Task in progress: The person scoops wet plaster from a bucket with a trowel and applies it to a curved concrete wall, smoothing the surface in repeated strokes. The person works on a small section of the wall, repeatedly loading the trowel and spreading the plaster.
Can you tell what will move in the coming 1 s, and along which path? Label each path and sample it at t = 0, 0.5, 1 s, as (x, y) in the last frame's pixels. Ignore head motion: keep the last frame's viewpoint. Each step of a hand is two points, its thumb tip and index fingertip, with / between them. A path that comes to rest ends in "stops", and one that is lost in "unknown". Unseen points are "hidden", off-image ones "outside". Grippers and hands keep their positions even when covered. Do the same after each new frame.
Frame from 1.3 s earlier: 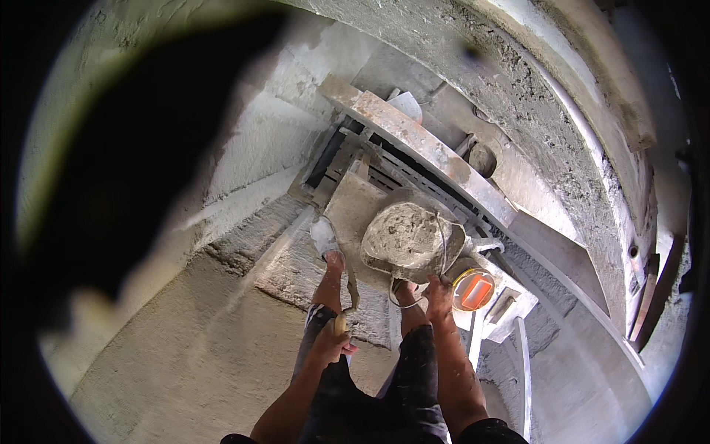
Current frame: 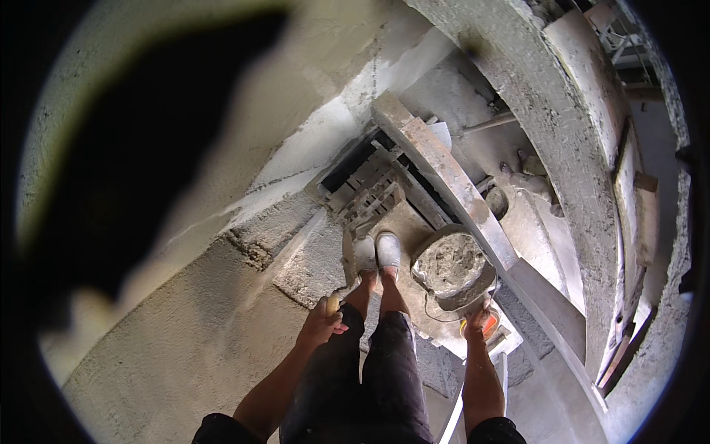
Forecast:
wooden-handled metal trowel: (348, 270) (361, 255) (396, 251)
left hand: (341, 313)/(337, 305) (356, 299)/(347, 289) (395, 302)/(386, 291)
right hand: (483, 299)/(479, 300) (493, 306)/(483, 313) (436, 302)/(428, 298)

